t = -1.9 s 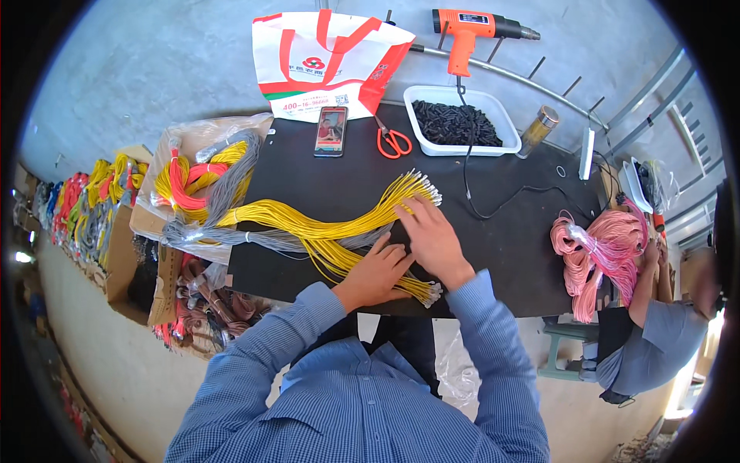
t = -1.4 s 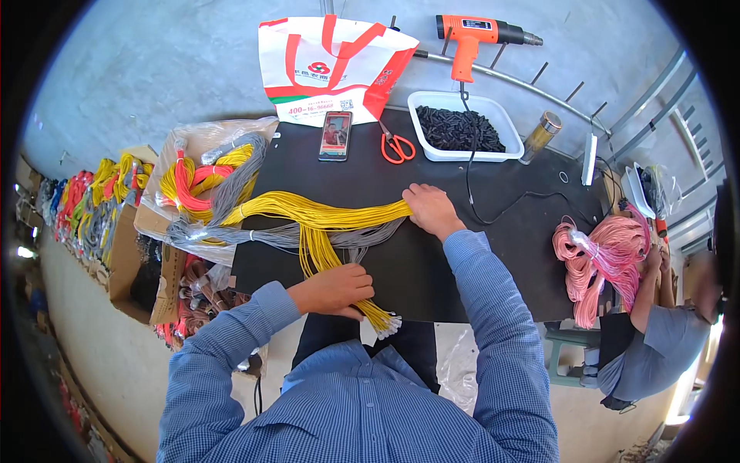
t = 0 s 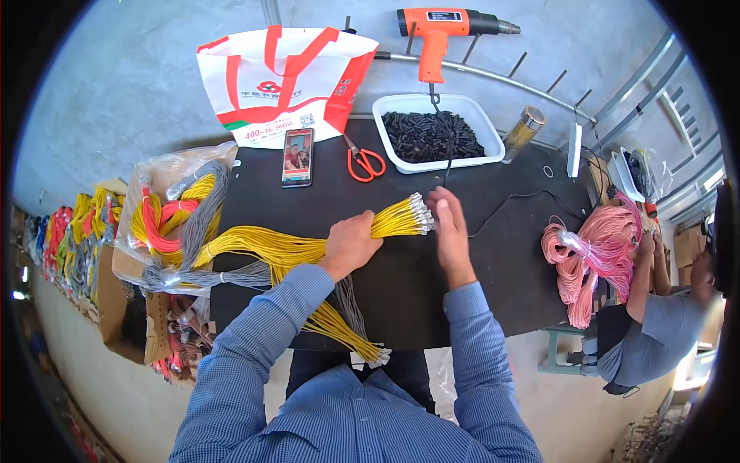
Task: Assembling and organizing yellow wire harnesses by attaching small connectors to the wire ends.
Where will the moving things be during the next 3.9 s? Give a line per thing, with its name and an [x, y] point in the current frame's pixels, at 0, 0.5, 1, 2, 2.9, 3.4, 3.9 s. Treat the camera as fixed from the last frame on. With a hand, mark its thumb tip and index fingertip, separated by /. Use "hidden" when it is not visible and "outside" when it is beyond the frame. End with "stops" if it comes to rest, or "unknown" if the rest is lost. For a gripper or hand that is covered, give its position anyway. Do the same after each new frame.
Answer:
yellow wire bundle with metal terminals: [308, 248] [304, 257] [295, 260] [291, 260] [291, 258] [284, 250] [310, 257]
left hand: [378, 239]/[368, 225] [387, 241]/[382, 229] [389, 235]/[385, 227] [390, 223]/[393, 214] [371, 207]/[374, 207] [373, 222]/[369, 210] [356, 207]/[355, 204]
right hand: [438, 202]/[432, 191] [422, 204]/[406, 197] [443, 195]/[436, 187] [362, 148]/[353, 139] [383, 213]/[378, 193] [389, 206]/[380, 184] [372, 214]/[364, 198]

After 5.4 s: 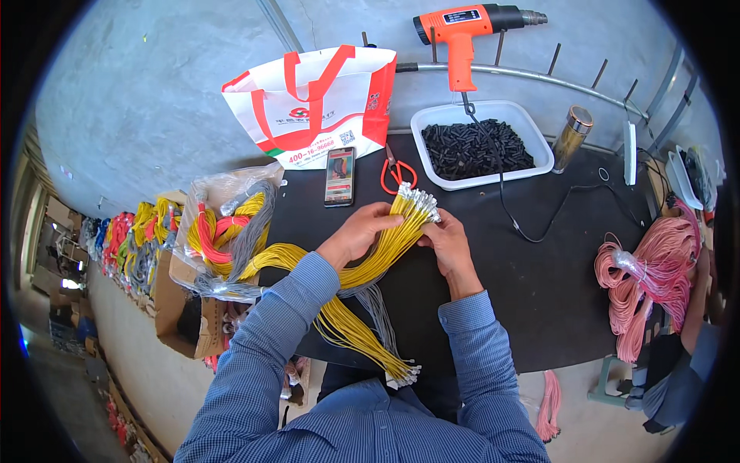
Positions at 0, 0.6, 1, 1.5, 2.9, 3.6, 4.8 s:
yellow wire bundle with metal terminals: [350, 277] [350, 276] [350, 274] [354, 274] [359, 271] [365, 270] [339, 275]
left hand: [403, 220]/[405, 215] [402, 224]/[402, 214] [396, 217]/[398, 210] [403, 221]/[407, 213] [402, 224]/[408, 209] [399, 218]/[401, 216] [399, 237]/[404, 211]

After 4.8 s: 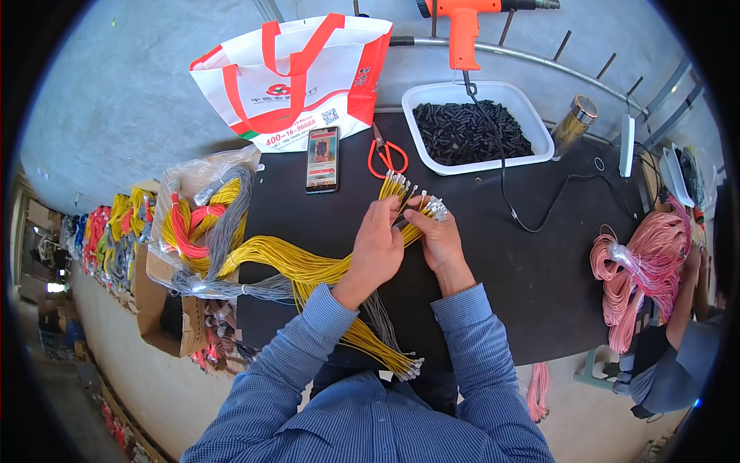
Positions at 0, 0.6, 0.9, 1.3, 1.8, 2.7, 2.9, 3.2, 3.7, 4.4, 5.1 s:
yellow wire bundle with metal terminals: [326, 270] [329, 268] [329, 266] [331, 267] [330, 270] [317, 264] [314, 263] [313, 260] [314, 261] [315, 262] [322, 262]
left hand: [391, 227]/[396, 198] [412, 235]/[399, 197] [412, 235]/[405, 194] [423, 217]/[413, 196] [427, 234]/[417, 225] [423, 221]/[433, 217] [422, 222]/[430, 214] [422, 221]/[421, 217] [420, 220]/[420, 220] [421, 218]/[421, 218] [419, 220]/[416, 224]
right hand: [406, 212]/[411, 202] [409, 211]/[416, 201] [413, 208]/[419, 202] [414, 212]/[420, 201] [461, 168]/[460, 161] [448, 214]/[443, 206] [444, 222]/[440, 211] [442, 226]/[439, 215] [434, 227]/[429, 215] [440, 224]/[438, 217] [435, 223]/[432, 218]

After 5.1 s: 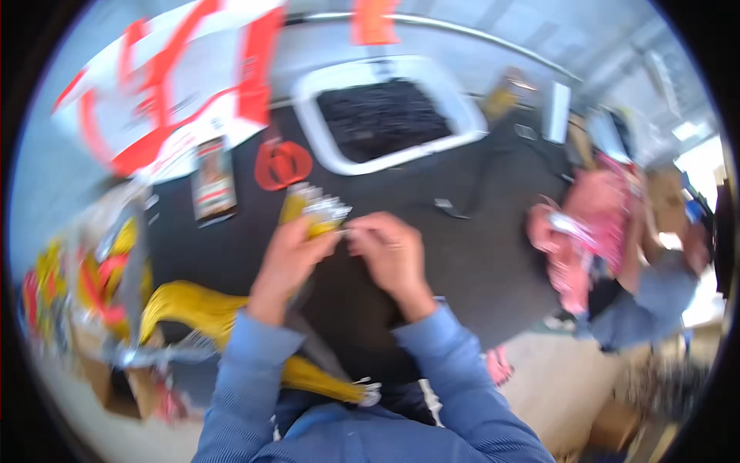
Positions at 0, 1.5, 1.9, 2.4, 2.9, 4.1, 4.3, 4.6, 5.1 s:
small black connector sleeve: hidden [344, 223] [339, 223] [348, 231] [365, 255] stops
left hand: [334, 233]/[331, 238] [328, 229]/[329, 228] [327, 227]/[328, 226] [331, 227]/[334, 226] [329, 217]/[336, 215] [337, 220]/[332, 224] stops
right hand: [353, 233]/[348, 228] [349, 233]/[347, 203] [348, 234]/[347, 203] [340, 237]/[341, 228] [372, 220]/[374, 215] [368, 214]/[364, 206] [362, 212]/[357, 204] [362, 210]/[357, 202] [360, 211]/[355, 208]

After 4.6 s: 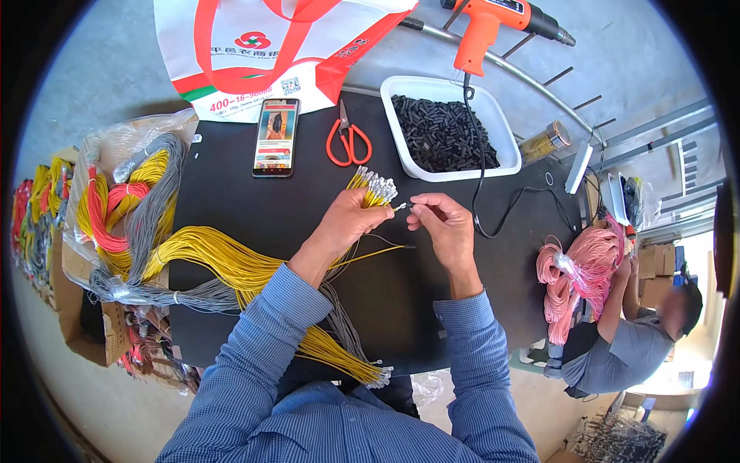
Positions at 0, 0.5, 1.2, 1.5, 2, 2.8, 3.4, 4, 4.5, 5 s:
small black connector sleeve: [410, 205] [408, 208] [404, 207] [400, 207] [392, 215] hidden hidden hidden hidden hidden
small black connector sleeve: hidden hidden hidden hidden hidden hidden [416, 199] [402, 201] [396, 202] [400, 207]
left hand: [392, 211]/[386, 214] [393, 212]/[386, 214] [387, 212]/[387, 209] [385, 210]/[386, 210] [387, 210]/[388, 210] [383, 201]/[386, 198] [387, 200]/[383, 199] [389, 203]/[382, 206] [389, 208]/[383, 211] [384, 209]/[381, 203]
right hand: [417, 206]/[413, 198] [415, 206]/[410, 203] [406, 216]/[411, 190] [401, 218]/[408, 191] [399, 209]/[399, 201] [418, 145]/[419, 140] [419, 200]/[411, 200] [408, 202]/[401, 196] [402, 200]/[396, 203] [408, 209]/[407, 192]

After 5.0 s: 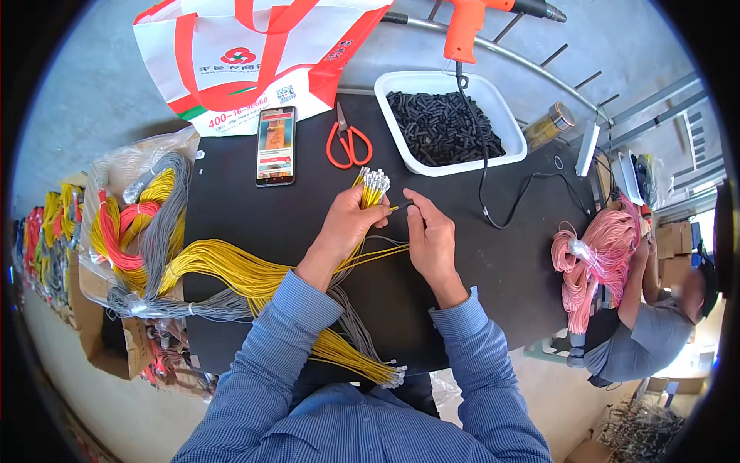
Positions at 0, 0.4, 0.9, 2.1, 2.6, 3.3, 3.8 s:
small black connector sleeve: hidden hidden hidden hidden hidden [445, 132] [423, 207]
right hand: [413, 206]/[411, 189] [407, 210]/[410, 189] [428, 211]/[421, 199] [441, 211]/[432, 201] [422, 153]/[422, 143] [442, 124]/[432, 123] [432, 200]/[419, 199]

